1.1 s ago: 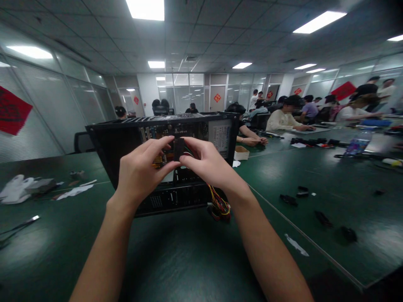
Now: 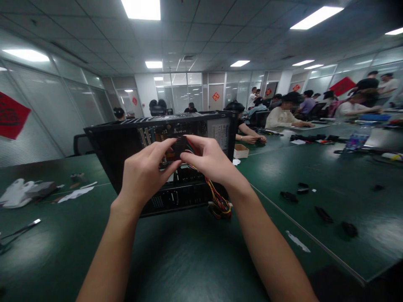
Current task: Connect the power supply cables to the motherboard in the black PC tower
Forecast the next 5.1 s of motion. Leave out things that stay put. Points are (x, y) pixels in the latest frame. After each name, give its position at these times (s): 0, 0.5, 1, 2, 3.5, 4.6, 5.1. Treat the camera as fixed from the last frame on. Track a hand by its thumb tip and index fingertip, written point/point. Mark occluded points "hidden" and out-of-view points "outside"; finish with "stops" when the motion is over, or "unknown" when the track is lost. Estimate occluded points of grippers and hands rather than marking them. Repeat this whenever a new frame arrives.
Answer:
power supply cable bundle with black connector: (191, 162) (194, 163) (194, 163) (183, 167) (183, 173) stops
left hand: (178, 162)/(175, 141) (180, 162)/(172, 141) (178, 159)/(176, 144) (173, 158)/(174, 153) (177, 168)/(181, 165) stops
right hand: (183, 156)/(169, 144) (186, 149)/(173, 148) (187, 148)/(179, 130) (188, 157)/(181, 146) (189, 170)/(191, 167) stops

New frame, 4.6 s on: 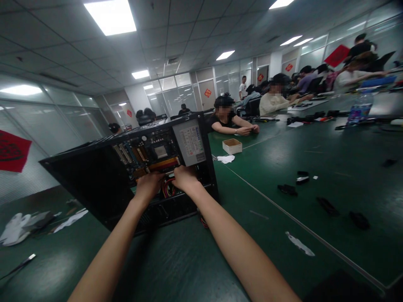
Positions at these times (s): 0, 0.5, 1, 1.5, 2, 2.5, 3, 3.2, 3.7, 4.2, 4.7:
left hand: (163, 179)/(166, 176) (163, 180)/(165, 177) (163, 180)/(166, 175) (163, 179)/(164, 176) (161, 180)/(165, 176) (162, 179)/(164, 175) (162, 178)/(163, 176) (162, 178)/(163, 175) (165, 175)/(164, 181) (167, 184)/(167, 182) (170, 187)/(165, 195)
right hand: (174, 180)/(177, 176) (174, 181)/(177, 176) (172, 183)/(175, 178) (173, 183)/(175, 178) (172, 183)/(175, 178) (170, 184)/(175, 178) (172, 182)/(175, 179) (174, 182)/(174, 180) (169, 170)/(169, 169) (168, 175)/(169, 176) (170, 170)/(170, 171)

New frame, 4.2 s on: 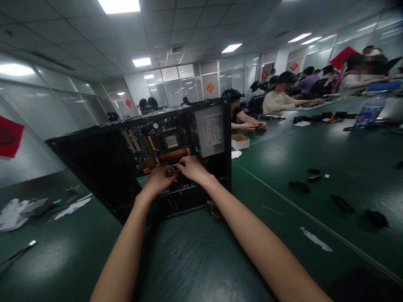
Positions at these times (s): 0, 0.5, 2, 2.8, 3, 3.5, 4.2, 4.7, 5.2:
left hand: (177, 175)/(176, 173) (180, 178)/(174, 186) (181, 177)/(176, 184) stops
right hand: (177, 165)/(178, 166) (180, 161)/(179, 161) (184, 168)/(180, 166) (187, 167)/(184, 166) (186, 167)/(185, 166) stops

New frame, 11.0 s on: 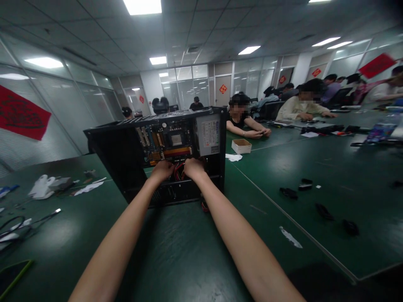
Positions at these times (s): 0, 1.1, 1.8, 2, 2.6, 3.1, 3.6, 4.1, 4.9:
left hand: (175, 166)/(173, 172) (172, 189)/(170, 184) (170, 199)/(171, 185) stops
right hand: (186, 166)/(187, 167) (176, 188)/(192, 183) stops

